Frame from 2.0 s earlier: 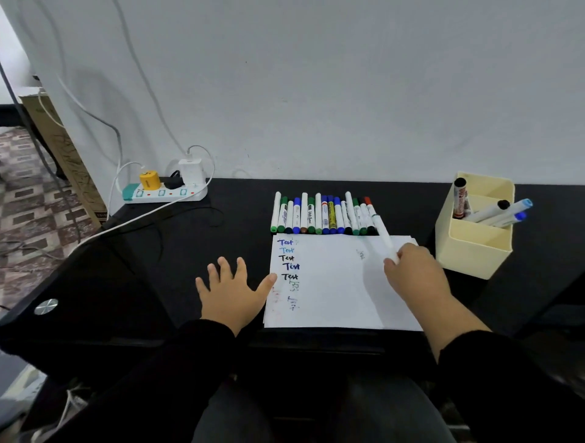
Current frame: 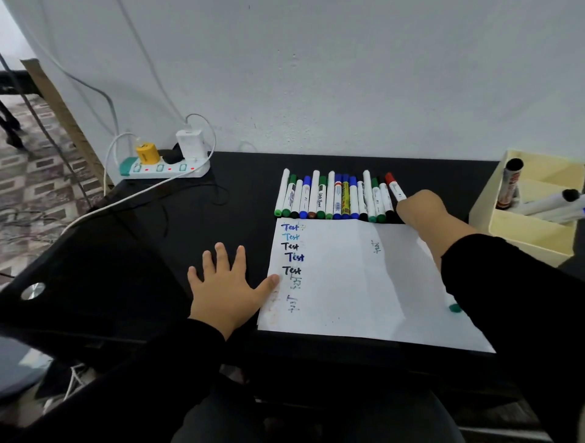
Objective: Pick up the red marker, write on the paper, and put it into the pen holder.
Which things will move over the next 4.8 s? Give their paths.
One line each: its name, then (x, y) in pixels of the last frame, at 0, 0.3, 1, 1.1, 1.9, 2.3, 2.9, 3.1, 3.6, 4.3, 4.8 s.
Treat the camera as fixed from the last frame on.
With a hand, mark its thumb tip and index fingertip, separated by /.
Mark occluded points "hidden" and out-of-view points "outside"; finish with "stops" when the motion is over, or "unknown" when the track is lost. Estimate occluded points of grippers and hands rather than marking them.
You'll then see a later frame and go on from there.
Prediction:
red marker: (398, 191) (398, 202) (362, 240) (359, 239) (370, 226) (361, 222) (371, 218) (374, 223) (339, 247) (320, 267) (325, 268)
red marker cap: (389, 178) (380, 186) (317, 256) (318, 254) (338, 245) (331, 243) (304, 253) (277, 250) (238, 267) (252, 272) (252, 272)
left hand: (276, 272)/(238, 242) (275, 271)/(238, 242) (325, 256)/(326, 227) (329, 253)/(329, 225) (343, 247)/(342, 245) (336, 245)/(329, 250) (307, 248)/(303, 250) (284, 247)/(279, 239) (248, 267)/(243, 253) (260, 271)/(256, 256) (260, 271)/(256, 256)
right hand: (407, 207)/(411, 215) (416, 212)/(417, 218) (400, 211)/(382, 226) (376, 204)/(372, 226) (352, 221)/(354, 226) (342, 219)/(343, 220) (351, 215)/(352, 215) (358, 221)/(363, 224) (314, 234)/(330, 249) (301, 253)/(317, 268) (310, 259)/(329, 270)

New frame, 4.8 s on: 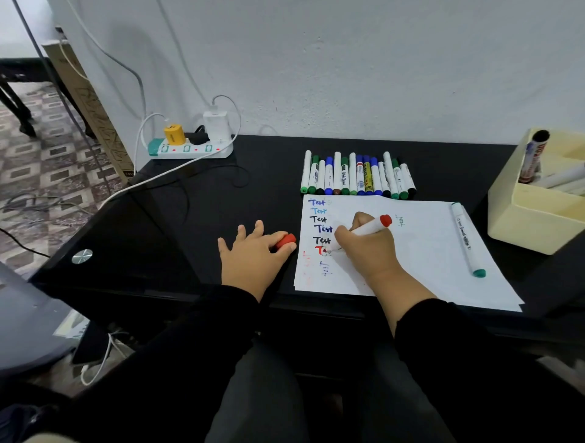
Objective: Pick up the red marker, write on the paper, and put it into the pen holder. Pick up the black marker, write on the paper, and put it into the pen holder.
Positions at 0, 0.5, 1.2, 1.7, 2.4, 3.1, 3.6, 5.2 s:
red marker: (359, 233) (365, 233) (376, 225) (390, 191) (449, 181) (425, 191) (431, 181) hidden
red marker cap: (285, 241) (285, 241) (285, 241) (304, 220) (353, 209) (361, 204) (370, 189) hidden
left hand: (293, 240)/(286, 228) (293, 240)/(286, 227) (293, 240)/(287, 228) (315, 221)/(310, 204) (366, 212)/(368, 197) (364, 200)/(370, 198) (336, 208)/(307, 176) (311, 238)/(280, 217)
right hand: (342, 228)/(361, 237) (348, 230)/(366, 235) (357, 224)/(372, 229) (362, 185)/(370, 191) (393, 178)/(406, 185) (385, 192)/(399, 190) (395, 167)/(395, 180) unknown

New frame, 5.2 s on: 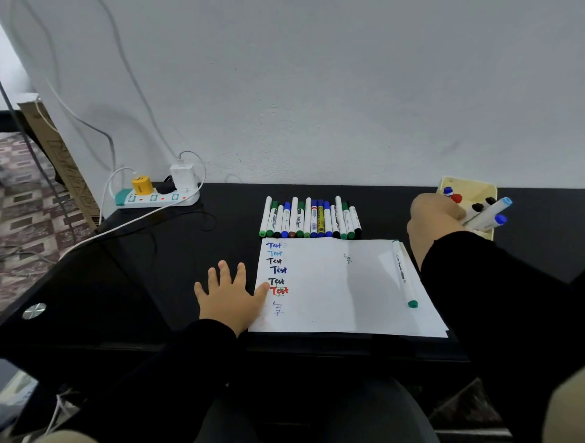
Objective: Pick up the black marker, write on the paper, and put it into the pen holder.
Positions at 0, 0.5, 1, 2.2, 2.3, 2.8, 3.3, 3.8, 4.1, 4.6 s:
black marker: (355, 219) (355, 219) (354, 216) (335, 216) (321, 227) (314, 232) (317, 231) (302, 240) (306, 234) (325, 236)
black marker cap: (351, 204) (351, 204) (351, 203) (312, 208) (297, 228) (288, 242) (300, 249) (285, 257) (279, 258) (253, 271)
left hand: (266, 279)/(239, 260) (266, 279)/(238, 260) (264, 279)/(238, 258) (264, 272)/(239, 253) (277, 263)/(252, 239) (295, 243)/(297, 237) (300, 253)/(302, 263) (287, 257)/(286, 270) (281, 258)/(279, 275) (252, 267)/(249, 270)

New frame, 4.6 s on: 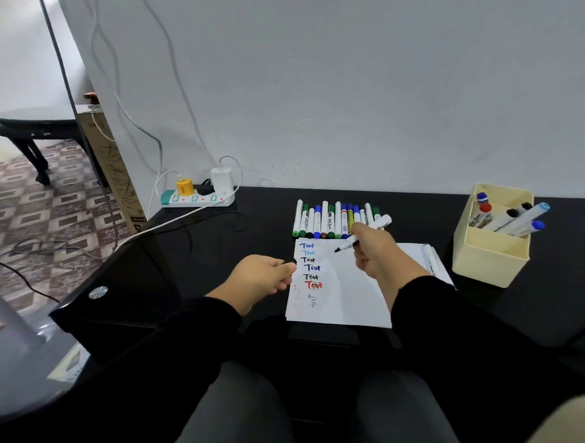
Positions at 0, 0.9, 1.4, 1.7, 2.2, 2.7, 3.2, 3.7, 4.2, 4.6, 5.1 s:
black marker: (364, 234) (341, 274) (343, 276) (346, 275) (349, 275) (352, 274) (352, 259) (369, 235) (367, 234) (363, 230) (363, 238)
black marker cap: (291, 266) (283, 281) (283, 281) (283, 281) (283, 281) (283, 282) (283, 281) (305, 258) (323, 253) (324, 244) (323, 252)
left hand: (293, 261)/(288, 265) (294, 279)/(286, 273) (295, 280)/(286, 271) (294, 280)/(285, 271) (294, 280)/(285, 272) (294, 280)/(285, 272) (295, 280)/(287, 272) (315, 260)/(314, 245) (338, 255)/(341, 247) (340, 243)/(341, 235) (335, 249)/(341, 243)
right hand: (353, 232)/(356, 237) (316, 267)/(334, 279) (321, 276)/(338, 282) (328, 274)/(342, 279) (333, 276)/(346, 280) (335, 275)/(348, 280) (331, 259)/(338, 268) (345, 230)/(358, 237) (341, 229)/(362, 238) (344, 230)/(356, 230) (340, 238)/(351, 238)

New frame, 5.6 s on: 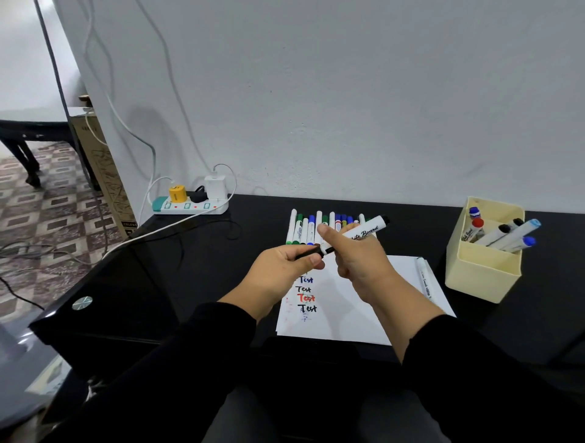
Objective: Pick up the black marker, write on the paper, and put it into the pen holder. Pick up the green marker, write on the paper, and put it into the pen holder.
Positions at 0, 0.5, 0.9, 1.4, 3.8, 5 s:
black marker: (346, 239) (353, 236) (351, 241) (444, 234) (470, 229) (470, 229)
green marker: (371, 232) (371, 232) (371, 232) (371, 232) (371, 232) (379, 221)
left hand: (321, 253)/(326, 250) (327, 248)/(334, 246) (329, 254)/(332, 250) (290, 281)/(267, 264) stops
right hand: (320, 225)/(341, 240) (344, 228)/(361, 233) (343, 232)/(348, 238) (425, 235)/(450, 224) (421, 222)/(432, 224) (386, 222)/(391, 237)

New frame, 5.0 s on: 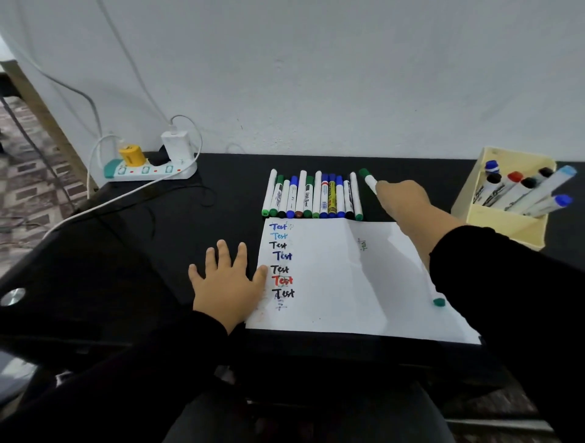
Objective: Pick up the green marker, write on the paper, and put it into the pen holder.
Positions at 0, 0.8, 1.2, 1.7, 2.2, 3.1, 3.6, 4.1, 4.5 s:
green marker: (372, 184) (322, 222) (309, 231) (300, 225) (331, 230) (310, 281) (315, 281) (319, 281) (323, 279)
green marker cap: (365, 174) (286, 242) (271, 256) (272, 254) (231, 266) (243, 279) stops
left hand: (262, 262)/(240, 238) (298, 251)/(297, 231) (284, 254)/(280, 256) (280, 256)/(284, 279) (239, 264)/(234, 251) (256, 278)/(248, 264) stops
right hand: (381, 184)/(387, 202) (329, 189)/(333, 214) (289, 221)/(300, 232) (281, 223)/(284, 228) (304, 212)/(310, 230) (278, 273)/(301, 287) (292, 279)/(309, 289) (298, 278)/(314, 287) (305, 275)/(322, 285)

